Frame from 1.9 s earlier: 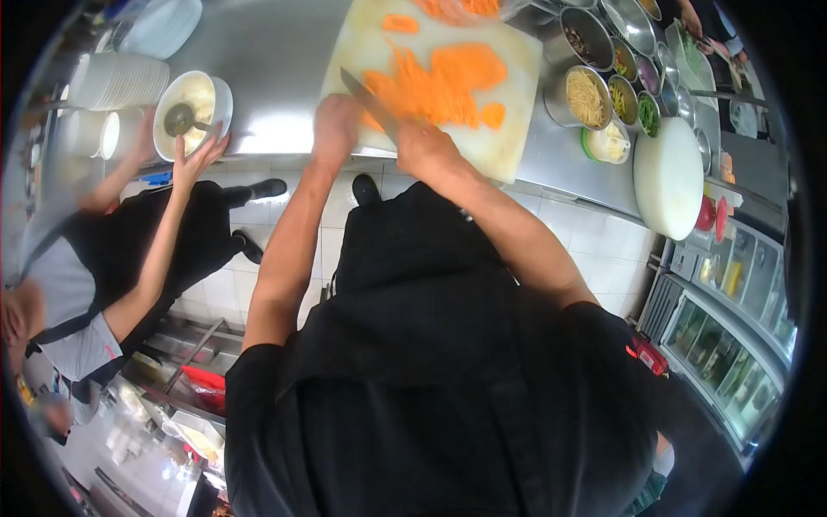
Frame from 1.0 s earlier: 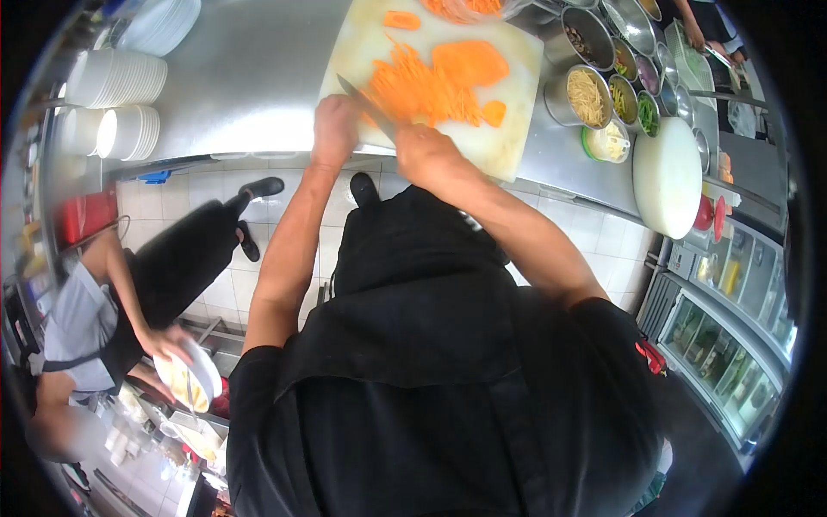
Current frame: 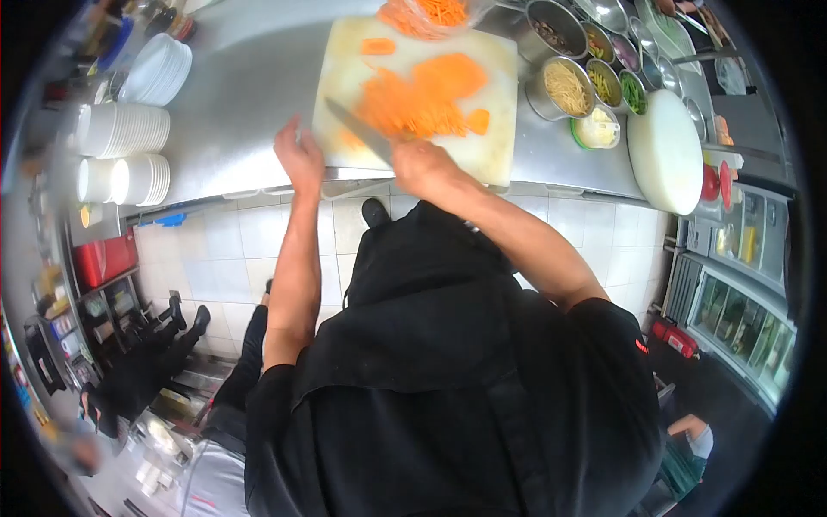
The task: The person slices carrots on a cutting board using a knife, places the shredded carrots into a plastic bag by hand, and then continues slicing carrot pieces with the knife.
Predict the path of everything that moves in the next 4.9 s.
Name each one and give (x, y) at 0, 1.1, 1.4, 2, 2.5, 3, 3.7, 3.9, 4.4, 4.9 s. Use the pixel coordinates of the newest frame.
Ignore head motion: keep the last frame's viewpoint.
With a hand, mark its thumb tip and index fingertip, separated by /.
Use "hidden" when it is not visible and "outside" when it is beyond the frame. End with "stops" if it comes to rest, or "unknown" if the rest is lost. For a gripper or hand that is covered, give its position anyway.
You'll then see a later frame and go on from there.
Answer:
steel kitchen knife: (367, 134) (519, 26) (572, 91) (564, 99) (558, 138) (536, 141) (425, 131) (415, 129) (409, 138) (404, 138)
handful of shredded carrot: (377, 110) outside (438, 6) stops
stack of carrot slices: hidden hidden hidden (463, 73) (466, 76) (453, 72) (383, 138) stops
left hand: (304, 132)/(299, 116) (455, 42)/outside (433, 38)/(426, 6) (433, 48)/(440, 31) (446, 82)/(466, 64) (436, 71)/(442, 59) (371, 131)/(355, 119) (372, 120)/(376, 109) (373, 123)/(376, 117) (370, 124)/(373, 120)
right hand: (406, 165)/(401, 150) (535, 37)/(536, 26) (595, 121)/(596, 113) (586, 135)/(594, 126) (570, 166)/(580, 163) (550, 166)/(556, 161) (446, 147)/(449, 140) (439, 150)/(443, 143) (440, 169)/(438, 157) (431, 164)/(432, 154)

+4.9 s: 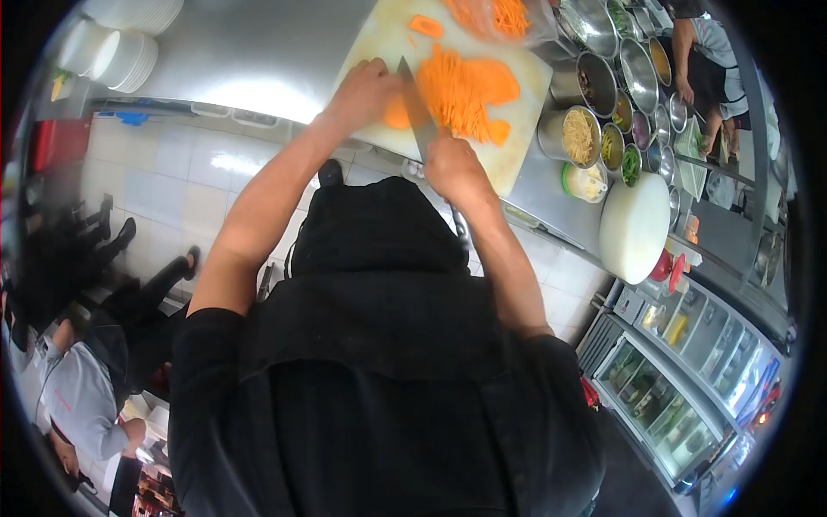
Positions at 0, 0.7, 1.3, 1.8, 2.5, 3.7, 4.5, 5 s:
steel kitchen knife: (421, 116) (417, 111) (410, 98) (409, 104) (400, 96) (390, 102) (388, 107) (393, 111)
stack of carrot slices: (397, 111) (397, 110) (393, 105) (391, 107) (385, 108) (379, 106) stops
left hand: (389, 88)/(394, 85) (390, 86)/(396, 82) (387, 82)/(393, 76) (384, 85)/(392, 81) (379, 85)/(385, 80) (368, 87)/(374, 85) (365, 95)/(370, 93) (360, 98)/(366, 95)
right hand: (437, 152)/(440, 143) (435, 145)/(437, 136) (426, 135)/(428, 128) (431, 146)/(432, 138) (419, 137)/(421, 126) (413, 133)/(413, 126) (412, 146)/(411, 137) (419, 148)/(422, 142)

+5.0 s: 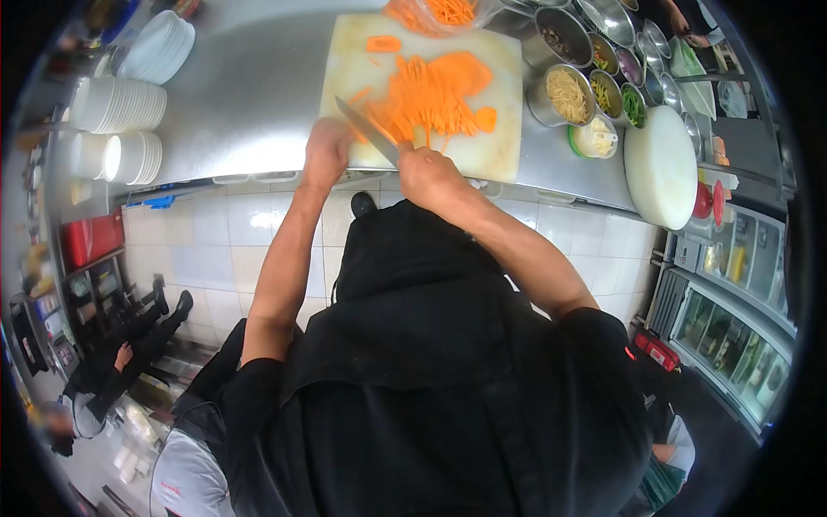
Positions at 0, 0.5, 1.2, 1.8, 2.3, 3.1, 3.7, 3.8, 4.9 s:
steel kitchen knife: (375, 136) (381, 123) (405, 119) (415, 122) (406, 121) (428, 113) (406, 123) (406, 121) (392, 117)
stack of carrot slices: hidden (449, 69) (479, 75) (477, 72) (472, 78) (416, 80) (374, 124) stops
left hand: (345, 133)/(350, 129) (345, 129)/(350, 123) (456, 77)/(480, 60) (455, 77)/(472, 53) (446, 81)/(465, 63) (410, 79)/(398, 53) (363, 140)/(361, 104) (361, 135)/(362, 105) (363, 110)/(368, 102)
right hand: (409, 161)/(411, 154) (410, 158)/(412, 148) (434, 151)/(428, 138) (432, 150)/(427, 139) (422, 148)/(417, 139) (437, 131)/(434, 131) (431, 152)/(429, 141) (431, 153)/(431, 147) (422, 148)/(419, 136)

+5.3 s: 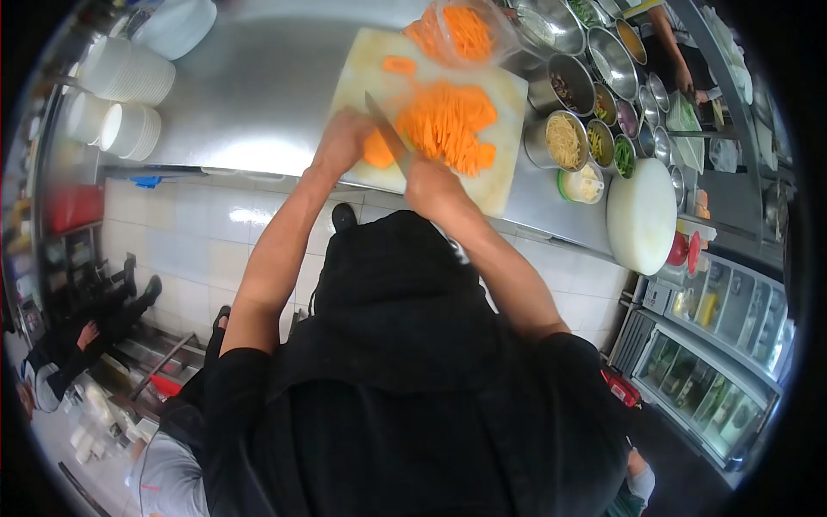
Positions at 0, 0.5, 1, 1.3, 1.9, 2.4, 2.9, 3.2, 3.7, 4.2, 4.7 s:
steel kitchen knife: (393, 138) (391, 139) (379, 137) (376, 138) (373, 140) (371, 144) (372, 143) (372, 144) (377, 147) (384, 142) (406, 156)
stack of carrot slices: (376, 150) (373, 149) (370, 150) (367, 151) (367, 152) (364, 152) (362, 151) (360, 150) (356, 145) hidden hidden
left hand: (368, 126)/(373, 120) (362, 127)/(368, 123) (359, 131)/(365, 125) (356, 133)/(362, 128) (355, 136)/(359, 133) (351, 138)/(355, 135) (347, 141)/(353, 136) (347, 140)/(351, 137) (346, 147)/(345, 136) (338, 138)/(342, 132) (469, 95)/(480, 89)
right hand: (418, 175)/(417, 163) (415, 171)/(415, 159) (404, 170)/(405, 160) (403, 173)/(403, 163) (398, 172)/(397, 168) (398, 179)/(395, 171) (402, 176)/(398, 168) (399, 178)/(398, 170) (404, 182)/(405, 173) (409, 181)/(410, 172) (425, 183)/(421, 169)

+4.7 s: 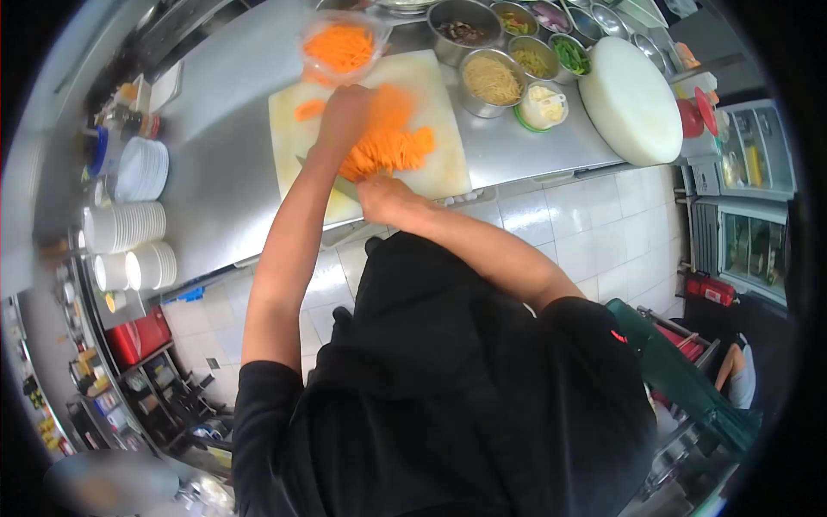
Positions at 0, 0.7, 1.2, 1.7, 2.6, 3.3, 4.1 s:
steel kitchen knife: (344, 186) (343, 178) (342, 178) (345, 171) (335, 176) (342, 180) (328, 178)
stack of carrot slices: (379, 103) (387, 104) (389, 108) (315, 182) (310, 191) (325, 186) (333, 188)
left hand: (365, 102)/(372, 90) (382, 108)/(399, 83) (382, 111)/(398, 97) (311, 193)/(304, 184) (316, 196)/(303, 183) (333, 193)/(317, 181) (315, 181)/(317, 174)

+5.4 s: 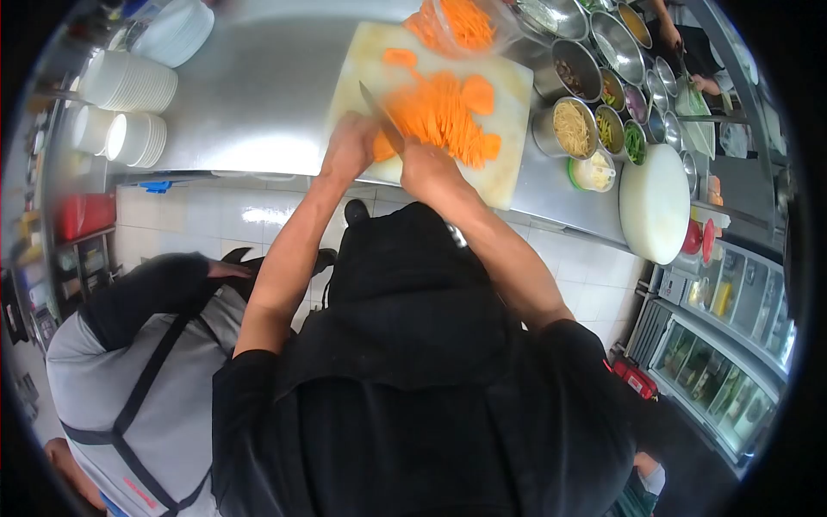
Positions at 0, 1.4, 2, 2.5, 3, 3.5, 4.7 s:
steel kitchen knife: (388, 127) (377, 132) (375, 135) (372, 138) (373, 137) (370, 145) (413, 145)
left hand: (368, 130)/(373, 127) (362, 134)/(365, 132) (361, 146)/(367, 138) (360, 146)/(364, 144) (361, 148)/(363, 144) (355, 149)/(363, 147) (456, 92)/(468, 76)
right hand: (412, 161)/(412, 153) (403, 165)/(403, 155) (402, 168)/(403, 160) (401, 168)/(401, 161) (402, 167)/(403, 156) (401, 173)/(401, 168) (433, 167)/(429, 158)

